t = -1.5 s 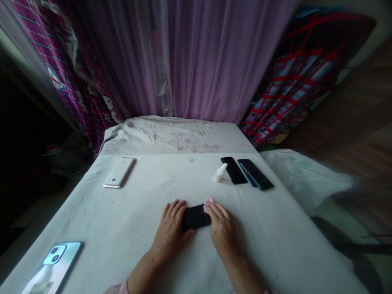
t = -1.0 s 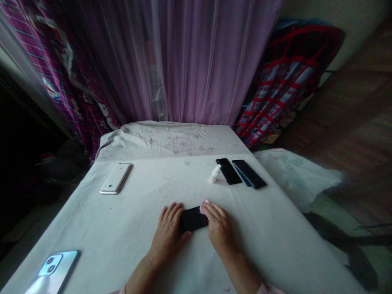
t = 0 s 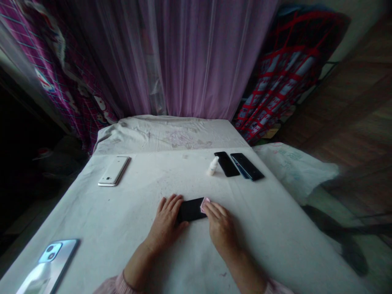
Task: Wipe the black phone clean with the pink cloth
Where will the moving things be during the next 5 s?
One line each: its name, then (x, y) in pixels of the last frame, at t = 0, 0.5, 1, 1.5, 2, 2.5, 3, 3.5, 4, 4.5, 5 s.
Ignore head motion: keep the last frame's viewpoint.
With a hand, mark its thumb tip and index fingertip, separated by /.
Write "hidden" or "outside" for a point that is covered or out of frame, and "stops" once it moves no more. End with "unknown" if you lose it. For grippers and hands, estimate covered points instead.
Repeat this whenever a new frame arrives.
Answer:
pink cloth: (205, 204) (202, 199) (214, 217) (214, 217) (214, 217) (214, 217) (214, 217) (214, 217) (203, 210) (205, 205) (213, 210)
dark blue phone: (248, 166) (248, 166) (248, 166) (244, 165) (242, 163) (244, 161) (242, 160) (246, 161) (247, 161) (247, 161) (243, 159)
right hand: (210, 213)/(200, 205) (209, 208)/(199, 200) (242, 178)/(242, 173) (241, 173)/(248, 167) (237, 172)/(245, 165) (244, 172)/(245, 163) (236, 167)/(242, 162) (235, 170)/(234, 165) (203, 211)/(196, 205) (205, 209)/(199, 211) (233, 160)/(246, 153)

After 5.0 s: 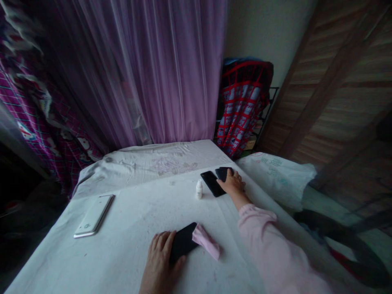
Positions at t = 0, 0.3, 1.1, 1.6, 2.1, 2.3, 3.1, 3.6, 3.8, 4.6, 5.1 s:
dark blue phone: (228, 176) (228, 175) (230, 177) (230, 177) (230, 179) (229, 178) (239, 182) (227, 182) stops
right hand: (220, 179)/(230, 170) (223, 180)/(229, 172) (224, 181)/(233, 176) (238, 187)/(229, 170) (240, 186)/(219, 177) (234, 188)/(223, 173) (231, 181)/(229, 166) (236, 185)/(215, 176) (236, 186)/(220, 175) (223, 181)/(229, 173) (222, 179)/(228, 172)

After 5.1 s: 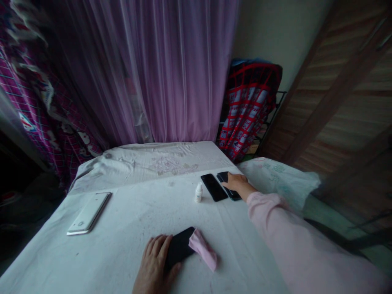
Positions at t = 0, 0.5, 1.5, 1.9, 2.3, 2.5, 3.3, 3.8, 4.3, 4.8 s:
pink cloth: (203, 248) (203, 248) (195, 244) (192, 234) (192, 226) (197, 238) (197, 232) (188, 234) (182, 233) (189, 227)
right hand: (223, 183)/(229, 175) (223, 188)/(230, 174) (200, 247)/(192, 233) (198, 239)/(190, 230) (196, 230)/(191, 224) (201, 240)/(196, 232) (199, 236)/(195, 231) (192, 237)/(185, 229) (188, 236)/(181, 230) (193, 231)/(188, 223)

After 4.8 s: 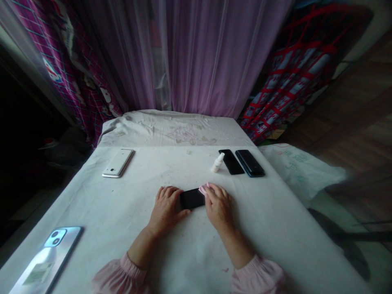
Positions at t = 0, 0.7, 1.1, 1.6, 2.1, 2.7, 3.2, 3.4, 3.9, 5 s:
pink cloth: (203, 189) (205, 189) (206, 188) (200, 196) (200, 193) (201, 203) (210, 200) (199, 204) (195, 201) (203, 194)
right hand: (208, 193)/(203, 186) (209, 194)/(204, 185) (210, 194)/(204, 187) (205, 202)/(197, 195) (206, 198)/(198, 191) (208, 210)/(199, 201) (214, 209)/(206, 199) (206, 210)/(197, 201) (202, 206)/(194, 198) (209, 195)/(201, 191)

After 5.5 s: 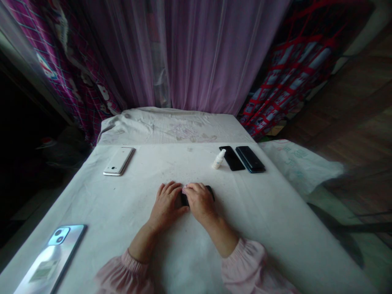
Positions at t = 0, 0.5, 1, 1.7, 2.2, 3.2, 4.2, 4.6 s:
pink cloth: (185, 189) (189, 200) (207, 195) (193, 199) (196, 189) (187, 190) (211, 200) (207, 190)
black phone: (186, 198) (197, 193) (195, 196) (196, 193) (192, 198) (187, 200) (197, 198) (196, 198)
right hand: (187, 191)/(181, 192) (190, 205)/(183, 204) (209, 197)/(202, 197) (194, 202)/(188, 202) (198, 190)/(193, 189) (187, 194)/(182, 194) (215, 205)/(207, 205) (212, 191)/(204, 190)

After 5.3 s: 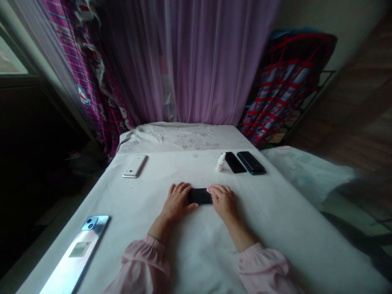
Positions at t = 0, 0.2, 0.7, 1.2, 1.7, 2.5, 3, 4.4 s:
pink cloth: (209, 190) (199, 193) (204, 192) (212, 190) (198, 195) (199, 200) (198, 198) (214, 193)
right hand: (213, 191)/(207, 190) (204, 193)/(198, 193) (206, 193)/(201, 192) (213, 194)/(206, 193) (200, 200)/(192, 200) (201, 205)/(193, 204) (199, 202)/(192, 202) (215, 195)/(211, 195)

